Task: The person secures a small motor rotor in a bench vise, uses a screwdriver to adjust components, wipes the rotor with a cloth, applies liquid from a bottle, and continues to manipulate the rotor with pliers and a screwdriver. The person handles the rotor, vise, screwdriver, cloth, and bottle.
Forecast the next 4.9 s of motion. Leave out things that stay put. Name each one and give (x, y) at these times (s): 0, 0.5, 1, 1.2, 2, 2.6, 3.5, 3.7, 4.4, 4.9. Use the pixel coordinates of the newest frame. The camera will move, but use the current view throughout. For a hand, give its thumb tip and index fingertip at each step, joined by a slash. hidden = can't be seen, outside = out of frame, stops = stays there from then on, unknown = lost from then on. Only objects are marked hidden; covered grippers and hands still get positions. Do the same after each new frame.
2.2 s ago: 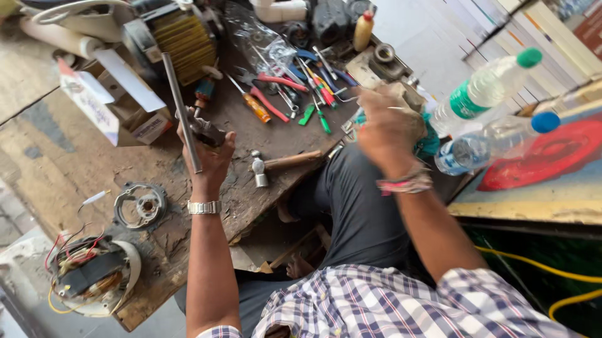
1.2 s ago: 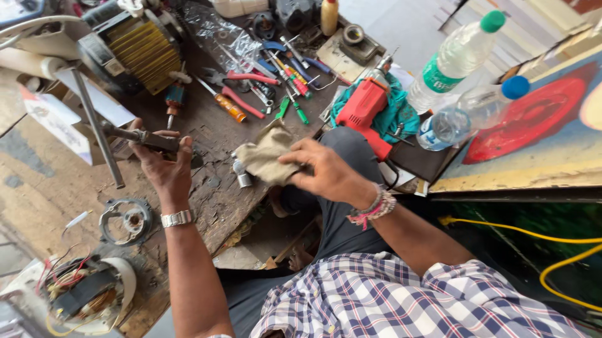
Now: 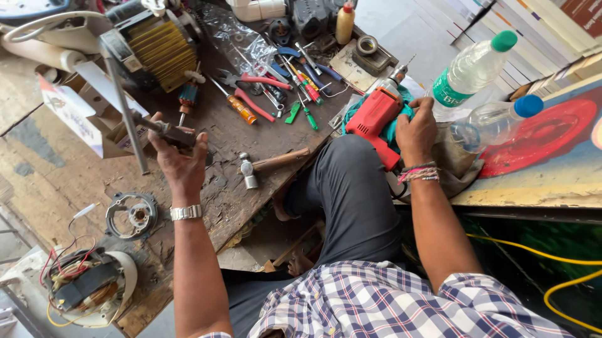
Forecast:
metal bearing puller with T-handle: (165, 131) (159, 134) (161, 125) (158, 118) (167, 130) (169, 123) (179, 122) (156, 127) (128, 144) (104, 126)
small motor rotor: (206, 157) (204, 154) (198, 155) (195, 155) (182, 155) (183, 154) hidden hidden hidden hidden
beige cloth: (457, 161) (457, 161) (396, 161) (349, 177) stops
teal cloth: (397, 117) (416, 118) (351, 82) (228, 153) (225, 158) (133, 160) (205, 143) (201, 145) (205, 154) (199, 158)
left hand: (204, 136)/(159, 115) (198, 135)/(153, 118) (198, 131)/(158, 115) (154, 125)/(171, 112) (256, 175)/(231, 157) (131, 168)/(125, 160) (209, 105)/(163, 90) (199, 104)/(179, 99) (187, 109)/(164, 107) (164, 100)/(161, 96)
right hand: (408, 113)/(417, 103) (429, 121)/(443, 117) (416, 109)/(433, 107) (290, 152)/(282, 129) (138, 103)/(111, 100) (145, 91)/(127, 98) (144, 108)/(165, 100) (133, 102)/(146, 102) (133, 133)/(137, 123) (91, 131)/(119, 105)

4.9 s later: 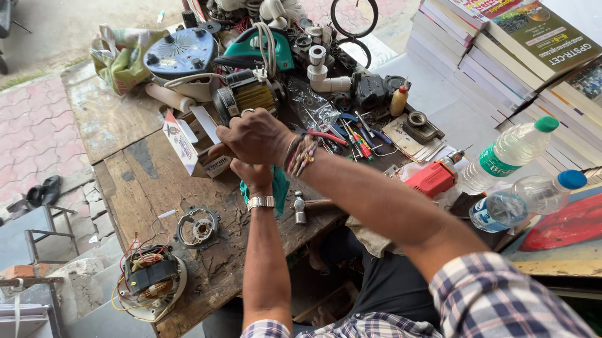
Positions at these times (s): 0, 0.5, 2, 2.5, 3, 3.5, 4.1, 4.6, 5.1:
metal bearing puller with T-handle: (218, 150) (240, 137) (276, 186) (258, 198) (263, 167) (264, 157) (267, 155) (265, 153) (240, 121)
teal cloth: (273, 188) (271, 177) (287, 183) (280, 194) (280, 170) (209, 157) (195, 178) (247, 159) (272, 170)
left hand: (261, 138)/(257, 137) (277, 156)/(275, 150) (274, 174)/(273, 154) (272, 189)/(272, 165) (259, 170)/(261, 163) (172, 161)/(183, 155) (162, 198)/(172, 194) (245, 164)/(235, 156) (278, 156)/(265, 145)
right hand: (214, 151)/(235, 136) (241, 125)/(219, 111) (260, 166)/(261, 156) (247, 172)/(258, 169) (246, 146)/(251, 142) (242, 129)/(255, 128) (247, 117)/(261, 120) (245, 114)/(260, 121) (244, 138)/(254, 122)

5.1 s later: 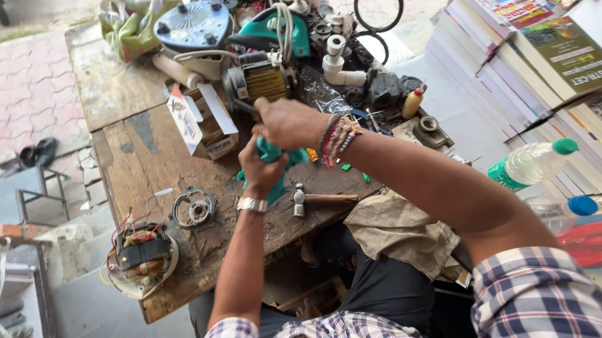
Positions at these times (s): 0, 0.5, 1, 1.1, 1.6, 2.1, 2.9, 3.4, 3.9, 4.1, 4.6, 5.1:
metal bearing puller with T-handle: (250, 111) (254, 129) (284, 100) (290, 100) (325, 149) (325, 157) (325, 162) (313, 166) (321, 165) (319, 165) (315, 167) (319, 160)
small motor rotor: hidden hidden hidden hidden (226, 172) (240, 176) (234, 179) (227, 168) stops
teal cloth: (277, 164) (281, 176) (283, 149) (283, 152) (250, 165) (260, 171) (255, 175) (252, 163) (257, 162) (257, 163) (271, 175) (268, 170)
left hand: (285, 150)/(273, 137) (291, 156)/(278, 143) (304, 126)/(291, 128) (310, 127)/(297, 128) (309, 165)/(301, 151) (317, 167)/(304, 160) (310, 170)/(299, 160) (301, 166)/(290, 157) (306, 165)/(298, 151) (303, 170)/(296, 156) (303, 168)/(289, 162) (302, 140)/(289, 154)
right hand: (253, 129)/(264, 113) (265, 133)/(275, 130) (280, 99)/(301, 109) (288, 94)/(304, 101) (337, 126)/(328, 148) (333, 126)/(323, 148) (329, 138)/(320, 156) (299, 164)/(304, 154) (311, 147)/(312, 150) (309, 149)/(309, 152) (305, 151)/(309, 154) (310, 144)/(312, 147)

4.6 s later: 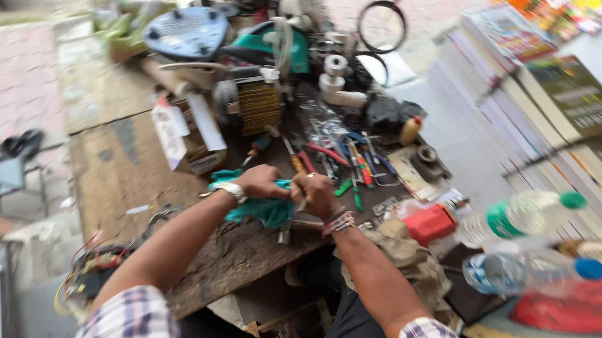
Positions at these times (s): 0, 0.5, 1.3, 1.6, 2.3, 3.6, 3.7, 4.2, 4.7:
metal bearing puller with T-handle: (301, 199) (306, 190) (307, 179) (304, 174) (286, 186) (275, 164) (274, 163) (273, 162) (281, 157)
small motor rotor: (209, 194) (209, 192) (211, 193) (212, 196) (207, 203) (227, 178) (226, 178) (230, 178) (237, 182)
teal cloth: (254, 202) (246, 196) (239, 193) (242, 194) (256, 159) (211, 256) (209, 256) stops
left hand: (289, 198)/(275, 188) (291, 167)/(276, 180) (290, 168)/(282, 181) (289, 163)/(281, 178) (240, 112)/(245, 135) (246, 238)/(240, 237) (246, 238)/(240, 237) (236, 188)/(221, 167) (243, 192)/(235, 173)
right hand: (291, 184)/(295, 186) (298, 174)/(300, 178) (307, 168)/(304, 176) (305, 164)/(303, 172) (300, 171)/(306, 175) (311, 160)/(315, 153) (312, 160)/(316, 152) (308, 157)/(314, 149) (314, 134)/(309, 137)

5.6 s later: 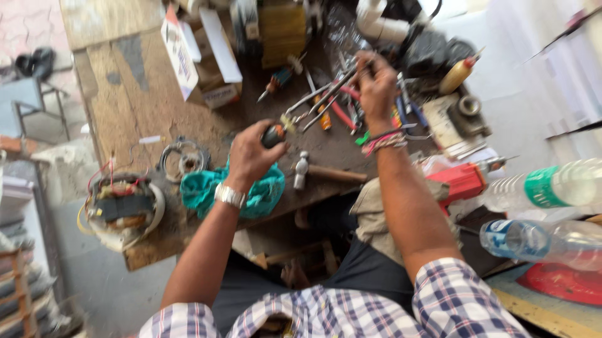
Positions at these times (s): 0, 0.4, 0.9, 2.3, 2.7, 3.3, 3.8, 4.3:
metal bearing puller with T-handle: (323, 98) (302, 110) (305, 118) (302, 111) (300, 111) (300, 115) (298, 116) (295, 109)
small motor rotor: (274, 135) (269, 145) (272, 147) (268, 149) stops
small oil bottle with red cap: (457, 75) (457, 75) (457, 75) (457, 75) (457, 75) (457, 75) (454, 74) (381, 89)
left hand: (284, 147)/(274, 127) (278, 156)/(262, 134) (280, 153)/(263, 136) (278, 150)/(261, 138) (278, 150)/(260, 138) (275, 155)/(260, 139) (277, 152)/(260, 138) (273, 152)/(256, 139)
right hand: (361, 60)/(355, 58) (335, 87)/(333, 80) (454, 203)/(474, 193) unknown

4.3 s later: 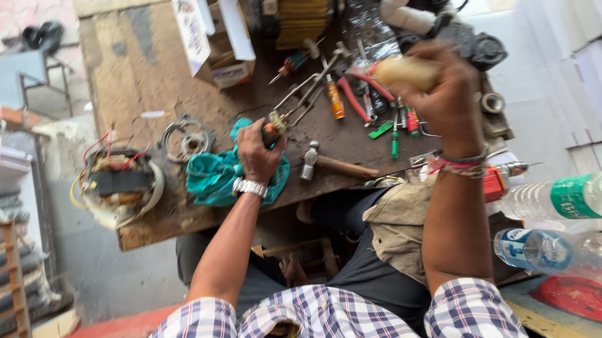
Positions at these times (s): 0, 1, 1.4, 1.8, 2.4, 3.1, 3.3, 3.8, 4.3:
beige cloth: (400, 225) (400, 225) (400, 225) (400, 225) (400, 225) (400, 225) (400, 225) (435, 232) (447, 235)
small oil bottle with red cap: (406, 72) (316, 113) (338, 94) (472, 35) (458, 85) (433, 81) stops
right hand: (396, 84)/(413, 58) (310, 127)/(313, 103) (329, 103)/(340, 79) (473, 35)/(509, 27) (451, 86)/(472, 69) (447, 98)/(464, 76) (416, 226)/(420, 181) (513, 219)/(517, 220) (468, 228)/(475, 219)

